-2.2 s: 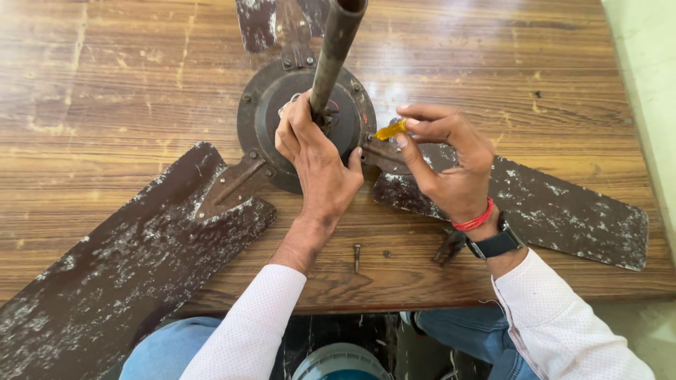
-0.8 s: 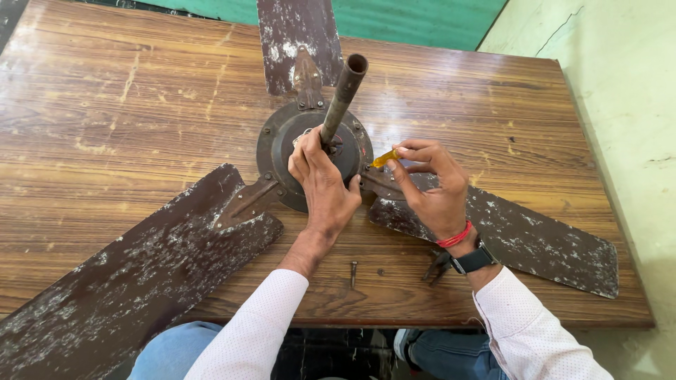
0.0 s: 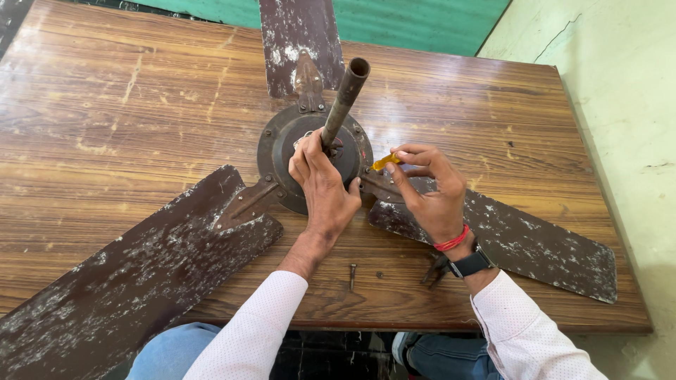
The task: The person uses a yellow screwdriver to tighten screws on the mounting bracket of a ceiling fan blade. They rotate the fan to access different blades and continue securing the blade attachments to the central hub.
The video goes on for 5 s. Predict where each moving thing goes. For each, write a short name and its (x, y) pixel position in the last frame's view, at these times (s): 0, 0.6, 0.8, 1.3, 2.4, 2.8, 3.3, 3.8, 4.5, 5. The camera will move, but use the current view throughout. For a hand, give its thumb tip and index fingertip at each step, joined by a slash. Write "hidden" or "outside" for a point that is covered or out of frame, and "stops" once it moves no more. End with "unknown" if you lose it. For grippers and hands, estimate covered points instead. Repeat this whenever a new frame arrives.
brown three-blade ceiling fan: (316, 156) (316, 156) (316, 156) (315, 156) (315, 156) (315, 156) (316, 157) (318, 162) (320, 167) (328, 165)
yellow screwdriver: (384, 161) (383, 161) (382, 160) (381, 160) (383, 160) (383, 162) (384, 166) (378, 166) (386, 179) (413, 236)
left hand: (355, 179)/(322, 130) (359, 178)/(321, 130) (362, 177)/(322, 130) (361, 176)/(323, 128) (362, 175)/(324, 127) (362, 175)/(324, 127) (363, 174)/(323, 126) (365, 177)/(323, 129) (366, 183)/(326, 130) (366, 186)/(336, 130)
right hand: (390, 166)/(400, 157) (390, 165)/(398, 157) (389, 166)/(396, 157) (389, 162)/(395, 156) (390, 160)/(401, 153) (388, 161)/(401, 158) (386, 163)/(399, 166) (372, 165)/(380, 151) (382, 168)/(397, 163) (404, 216)/(402, 201)

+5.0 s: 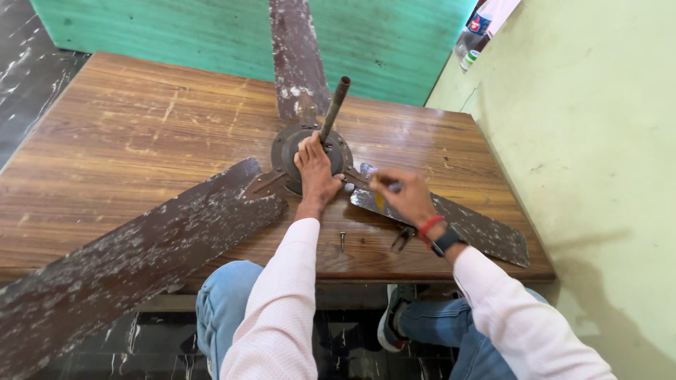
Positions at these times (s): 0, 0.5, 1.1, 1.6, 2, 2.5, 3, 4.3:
brown three-blade ceiling fan: (313, 159) (308, 159) (307, 154) (307, 149) (308, 150) (306, 152) (304, 147) (304, 146)
yellow screwdriver: (379, 197) (369, 218) (377, 219) stops
dark metal shackle bracket: (402, 239) (405, 233) (408, 227) (416, 238) (419, 226) (371, 121) (342, 59) (323, 57)
left hand: (344, 175)/(316, 131) (344, 174)/(310, 134) (342, 169)/(303, 131) (337, 164)/(306, 123) (329, 143)/(311, 119) (321, 105)/(318, 80) (322, 91)/(313, 62) (321, 88)/(310, 62)
right hand: (372, 186)/(370, 175) (371, 228)/(360, 210) (405, 226)/(414, 211) (407, 235)/(418, 218) (412, 218)/(414, 209) (377, 123)/(372, 103) (343, 68)/(345, 37) (326, 70)/(327, 41)

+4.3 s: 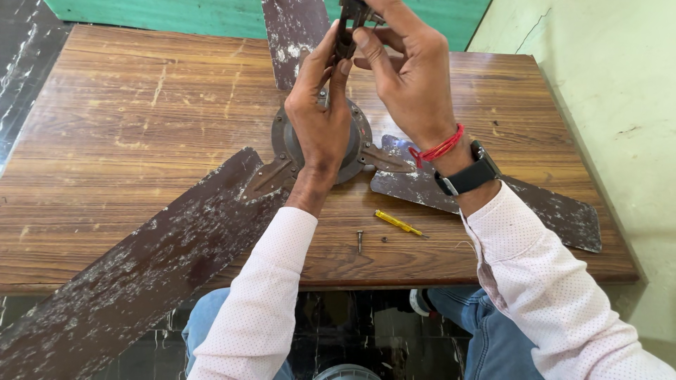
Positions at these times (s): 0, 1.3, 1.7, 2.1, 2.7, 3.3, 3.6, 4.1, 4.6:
dark metal shackle bracket: (353, 18) (345, 19) (346, 23) (348, 27) (347, 32) (349, 35) (350, 36) (345, 37) (340, 37)
long metal bolt: (359, 242) hidden (373, 84) (371, 55) (372, 52) (366, 54) (358, 52) stops
right hand: (356, 37)/outside (353, 242)/(359, 230) (376, 89)/(374, 72) (381, 59)/(388, 43) (383, 59)/(389, 46) (375, 61)/(377, 52) (373, 61)/(373, 44) (365, 83)/(380, 42) (365, 99)/(398, 50)

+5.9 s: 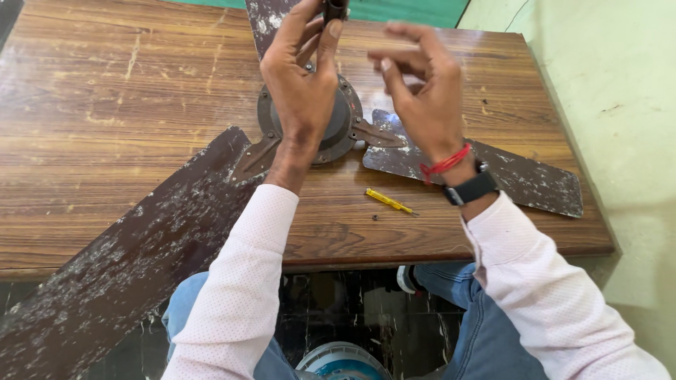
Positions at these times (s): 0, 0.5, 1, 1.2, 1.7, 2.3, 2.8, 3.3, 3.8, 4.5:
dark metal shackle bracket: (336, 7) (326, 5) (302, 0) outside outside outside outside outside outside outside
long metal bolt: hidden hidden hidden hidden (321, 2) outside outside (331, 6) (325, 4) (358, 13)
small metal nut: (374, 217) (374, 217) (367, 195) (363, 185) (353, 155) (352, 37) (347, 34) (325, 13) outside (328, 2)
left hand: (336, 25)/outside (325, 24)/outside (307, 23)/outside (304, 22)/outside (324, 29)/(315, 11) (339, 42)/(346, 39) (337, 41)/(339, 30) (320, 18)/(323, 8) (303, 7)/outside (322, 10)/outside
right hand: (386, 63)/(387, 34) (381, 211)/(378, 204) (377, 220)/(381, 210) (379, 221)/(380, 212) (358, 163)/(355, 152) (350, 50)/(368, 28) (360, 47)/(371, 23) (351, 24)/outside (350, 22)/(356, 8) (360, 20)/(368, 11)

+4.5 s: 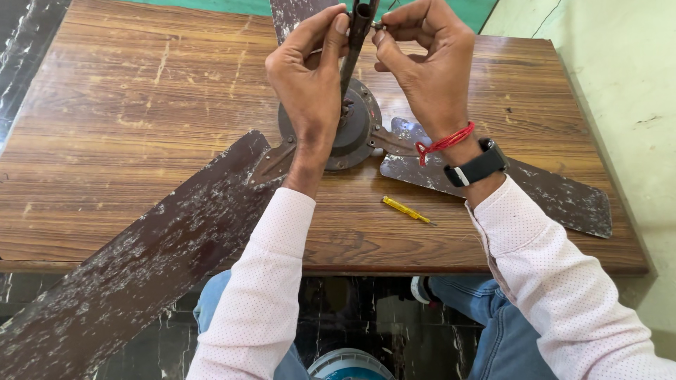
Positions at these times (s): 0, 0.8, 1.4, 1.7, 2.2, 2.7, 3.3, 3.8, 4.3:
dark metal shackle bracket: (365, 9) (363, 13) (362, 18) (361, 19) (361, 22) (362, 22) stops

